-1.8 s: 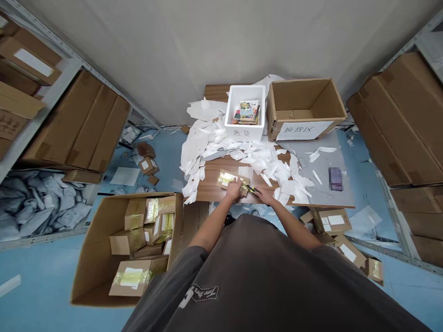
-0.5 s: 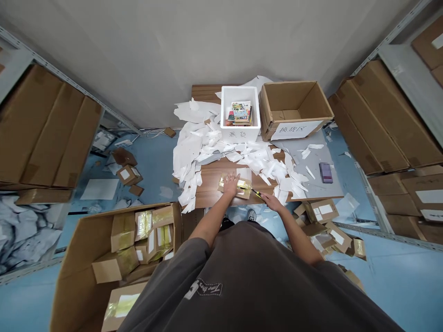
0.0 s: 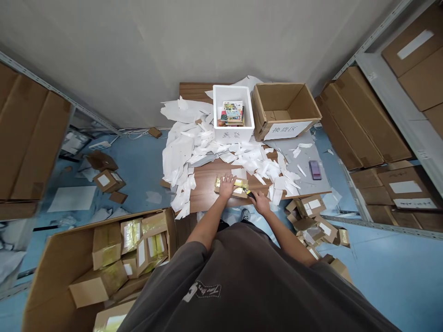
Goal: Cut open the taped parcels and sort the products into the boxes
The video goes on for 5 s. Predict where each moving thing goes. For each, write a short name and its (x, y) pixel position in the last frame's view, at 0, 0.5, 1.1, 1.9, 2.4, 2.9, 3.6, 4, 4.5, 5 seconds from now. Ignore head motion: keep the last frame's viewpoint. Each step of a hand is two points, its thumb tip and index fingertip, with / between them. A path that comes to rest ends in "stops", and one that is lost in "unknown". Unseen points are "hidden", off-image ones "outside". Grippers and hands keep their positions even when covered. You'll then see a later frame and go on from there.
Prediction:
yellow and black utility knife: (251, 195) (251, 195) (254, 194) (247, 188) (243, 185) (245, 187) (250, 189) (251, 189) (253, 196) (252, 196)
left hand: (238, 189)/(237, 176) (238, 189)/(237, 177) (238, 188)/(235, 177) (226, 192)/(216, 184) (225, 202)/(228, 187) (234, 197)/(237, 188) (236, 200)/(237, 188) (236, 202)/(236, 190) (238, 199)/(237, 188) (236, 193)/(233, 179)

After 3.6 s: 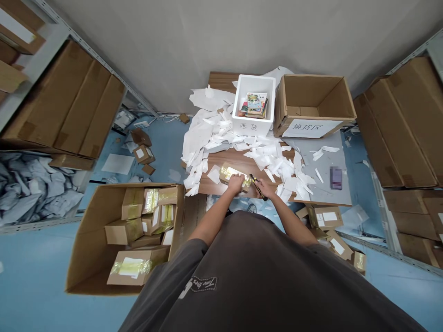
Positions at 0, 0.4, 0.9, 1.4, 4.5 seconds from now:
left hand: (240, 190)/(243, 179) (240, 192)/(242, 180) (242, 190)/(243, 178) (241, 184)/(241, 169) (234, 177)/(235, 177)
right hand: (253, 181)/(253, 184) (253, 184)/(257, 185) (255, 191)/(258, 194) (256, 190)/(253, 188) (249, 184)/(248, 176)

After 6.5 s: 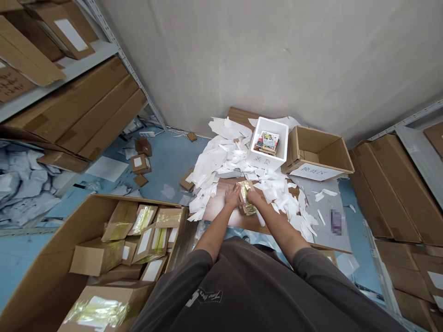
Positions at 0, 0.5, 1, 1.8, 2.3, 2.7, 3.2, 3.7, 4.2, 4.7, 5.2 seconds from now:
small cardboard parcel with yellow tape: (246, 197) (248, 197) (252, 202) (247, 207) stops
yellow and black utility knife: hidden hidden (274, 210) (268, 202) (278, 210) (286, 216) (268, 220) (267, 222) (265, 224) (269, 222) (270, 224)
left hand: (245, 205)/(242, 186) (246, 205)/(241, 185) (251, 212)/(243, 192) (250, 221)/(255, 210) (250, 221)/(254, 210) (250, 221)/(254, 210) (250, 221)/(255, 209) (249, 221)/(254, 207) (251, 220)/(254, 205) (251, 214)/(254, 198) (253, 210)/(255, 199)

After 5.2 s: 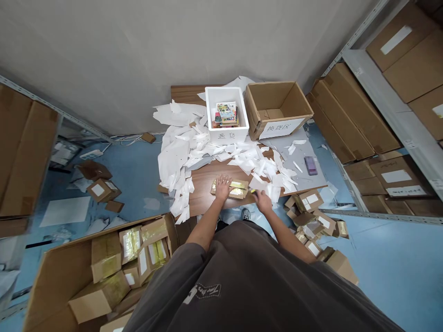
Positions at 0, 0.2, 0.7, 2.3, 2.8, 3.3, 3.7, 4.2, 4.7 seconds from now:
small cardboard parcel with yellow tape: (230, 188) (230, 188) (225, 187) (222, 193) (221, 192) (222, 192) (223, 193) (226, 192) (220, 193)
yellow and black utility knife: (255, 194) (270, 192) hidden (243, 191) (246, 194) (244, 194) (242, 194) (247, 190) (278, 184)
left hand: (235, 189)/(233, 178) (235, 190)/(233, 178) (230, 198)/(219, 189) (233, 202)/(229, 189) (231, 195)/(225, 181) (229, 190)/(224, 181) (228, 189)/(225, 181) (234, 190)/(227, 181) (228, 189)/(222, 181)

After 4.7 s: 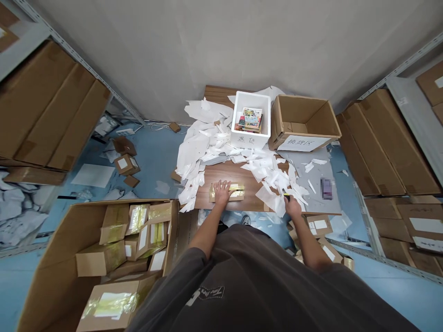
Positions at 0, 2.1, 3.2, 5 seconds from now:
small cardboard parcel with yellow tape: (227, 192) (216, 189) (219, 188) (221, 188)
yellow and black utility knife: (287, 197) (277, 197) stops
left hand: (235, 190)/(232, 181) (200, 189)/(199, 181) (218, 208)/(214, 206) (219, 208)/(217, 207)
right hand: (282, 196)/(283, 196) (217, 188)/(224, 178) (222, 184)/(218, 177) (214, 179)/(217, 177)

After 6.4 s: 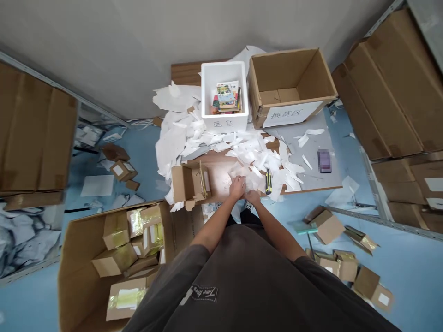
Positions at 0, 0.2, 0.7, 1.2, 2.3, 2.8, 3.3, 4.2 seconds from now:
translucent bubble wrap: (245, 179) (246, 178) (233, 180) (224, 186) (236, 181) stops
small peach-colored picture book: hidden hidden (244, 180) (241, 177) (245, 179) (237, 164) (238, 157) (238, 157)
left hand: (245, 184)/(245, 177) (252, 184)/(251, 178) (225, 185)/(224, 185) (229, 194)/(231, 199) (242, 177)/(241, 176) (231, 163)/(228, 155) (235, 169)/(229, 151) (231, 169)/(224, 145)
right hand: (242, 191)/(244, 191) (256, 194)/(258, 184) (251, 184)/(252, 177) (247, 179)/(249, 174) (247, 183)/(249, 171) (244, 174)/(244, 163) (243, 174)/(246, 155) (244, 170)/(247, 153)

